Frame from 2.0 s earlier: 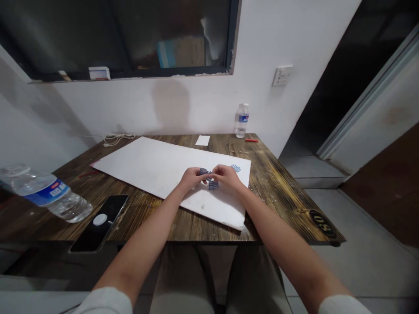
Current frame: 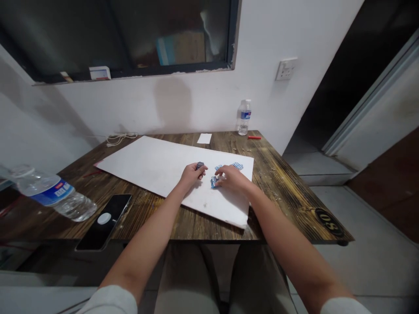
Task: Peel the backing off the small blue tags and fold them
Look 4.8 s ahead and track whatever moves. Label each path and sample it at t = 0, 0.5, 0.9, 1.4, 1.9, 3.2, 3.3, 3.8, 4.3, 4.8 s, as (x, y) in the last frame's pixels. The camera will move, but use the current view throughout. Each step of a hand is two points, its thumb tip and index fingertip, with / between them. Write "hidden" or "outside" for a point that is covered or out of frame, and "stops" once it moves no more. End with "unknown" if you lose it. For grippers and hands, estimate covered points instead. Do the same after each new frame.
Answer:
bunch of small blue tags: (200, 166) (199, 166) (197, 163) (213, 170) (213, 173) (214, 171) (213, 172) (210, 171) (202, 165) (213, 175)
small pile of blue tags: (214, 182) (212, 180) (207, 171) hidden hidden (216, 186) stops
left hand: (208, 166)/(206, 169) (206, 167)/(205, 170) (202, 164)/(204, 166) (217, 178)/(219, 176) (218, 179)/(217, 178) (217, 175)/(217, 177) (215, 174)/(215, 175) (216, 176)/(213, 177) (207, 167)/(209, 168) (220, 180)/(218, 181)
right hand: (216, 183)/(216, 176) (212, 183)/(210, 179) (206, 175)/(205, 168) (215, 174)/(219, 172) (214, 175)/(219, 175) (218, 172)/(222, 174) (219, 170)/(222, 174) (215, 176)/(217, 174) (219, 180)/(219, 182) (215, 178)/(219, 177)

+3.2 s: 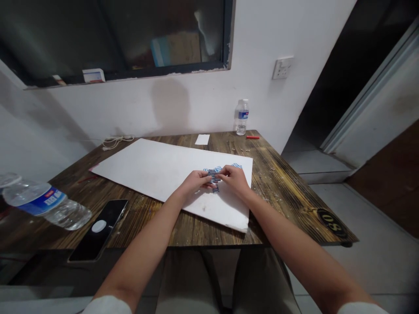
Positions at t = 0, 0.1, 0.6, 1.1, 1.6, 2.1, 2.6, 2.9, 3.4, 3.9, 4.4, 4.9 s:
bunch of small blue tags: (213, 174) (211, 174) (209, 173) (201, 167) (212, 177) (210, 173) (207, 171) (203, 169) (211, 176) (203, 167) (205, 169) (213, 175)
left hand: (216, 177)/(216, 179) (214, 176)/(214, 177) (215, 178)/(212, 179) (206, 170)/(207, 170) (219, 182)/(217, 183) (215, 180)/(214, 177) (212, 177)/(211, 175) (209, 173)/(207, 172) (216, 182)/(215, 181) (209, 171)/(208, 172) (211, 173)/(210, 174) (215, 176)/(217, 180)
right hand: (217, 174)/(221, 176) (218, 172)/(221, 176) (214, 178)/(216, 176) (218, 182)/(219, 184) (213, 181)/(218, 180) (215, 174)/(219, 176) (216, 174)/(220, 176) (222, 178)/(221, 182) (214, 179)/(218, 179) (220, 182)/(222, 181) (216, 193)/(215, 184) (217, 173)/(220, 176)

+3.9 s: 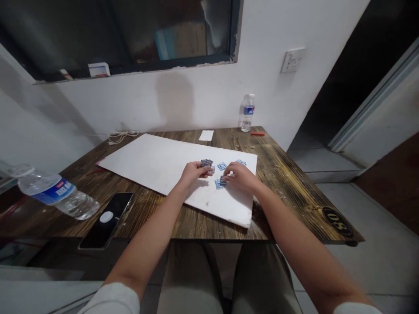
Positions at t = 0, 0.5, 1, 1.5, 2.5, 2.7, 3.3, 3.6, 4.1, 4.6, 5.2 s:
bunch of small blue tags: (206, 163) (208, 165) (216, 170) (215, 174) (197, 170) (198, 170) (204, 172) (208, 173) hidden hidden hidden
small pile of blue tags: (242, 162) (242, 162) (242, 162) (242, 162) (242, 162) (240, 163) (228, 167) (227, 168) (223, 170) stops
left hand: (212, 167)/(211, 167) (214, 169)/(213, 170) (218, 172)/(220, 176) (220, 179)/(219, 183) (196, 172)/(196, 171) (200, 169)/(200, 164) (211, 177)/(209, 166) (214, 179)/(215, 171) (215, 177)/(217, 179) (218, 181)/(222, 176) (216, 189)/(223, 189)
right hand: (223, 178)/(224, 177) (218, 189)/(217, 180) (220, 169)/(223, 171) (219, 172)/(215, 169) (228, 169)/(229, 164) (233, 166)/(238, 156) (221, 178)/(219, 162) (223, 173)/(222, 164) (228, 170)/(224, 167) (227, 171)/(223, 167) (227, 173)/(222, 168)

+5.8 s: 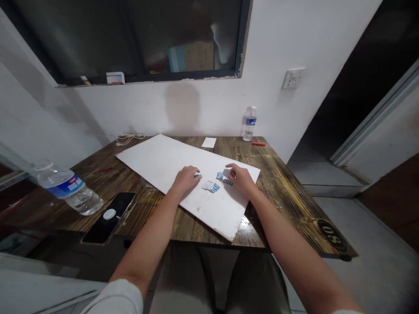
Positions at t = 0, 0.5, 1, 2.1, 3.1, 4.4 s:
left hand: (200, 176)/(199, 174) (197, 179)/(198, 176) (197, 177)/(198, 177) (208, 177)/(209, 177) (214, 190)/(221, 177) (216, 195)/(219, 185)
right hand: (231, 175)/(225, 167) (230, 181)/(227, 180) (231, 182)/(228, 184) (232, 182)/(228, 181) (218, 187)/(215, 181) (221, 198)/(217, 184)

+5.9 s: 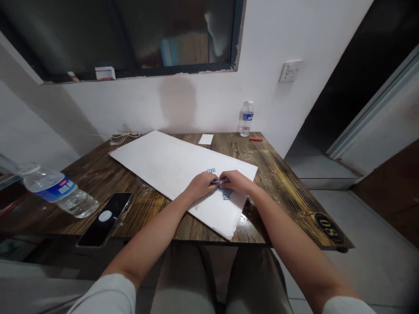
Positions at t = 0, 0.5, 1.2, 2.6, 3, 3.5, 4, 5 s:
bunch of small blue tags: (218, 183) (214, 186) (215, 185) (213, 185) (213, 185) (212, 182) (214, 172) (213, 181)
left hand: (217, 186)/(219, 184) (210, 168)/(210, 169) (212, 181)/(213, 171) (198, 179)/(194, 181) (209, 178)/(209, 174) (211, 188)/(213, 182) (211, 170)/(211, 171) (213, 181)/(213, 180)
right hand: (222, 186)/(219, 182) (224, 166)/(221, 169) (217, 183)/(218, 169) (226, 184)/(231, 185) (219, 183)/(224, 179) (215, 189)/(212, 182) (218, 170)/(218, 170) (216, 180)/(218, 179)

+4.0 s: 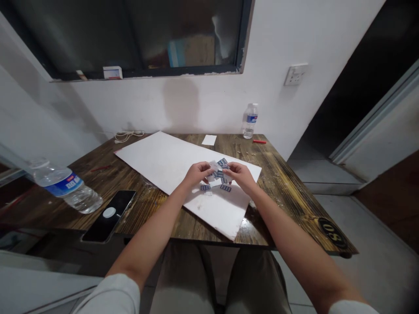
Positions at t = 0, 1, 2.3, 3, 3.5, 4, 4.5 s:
bunch of small blue tags: (217, 172) (216, 181) (217, 178) (216, 180) stops
left hand: (215, 170)/(215, 171) (216, 181)/(216, 180) (216, 178)/(215, 178) (213, 187)/(216, 177) (216, 177)/(220, 176) (213, 188)/(216, 183) (212, 184)/(216, 174)
right hand: (222, 170)/(221, 170) (219, 179)/(221, 179) (220, 177)/(219, 176) (220, 183)/(218, 172) (224, 175)/(220, 176) (223, 180)/(221, 179) (226, 176)/(223, 173)

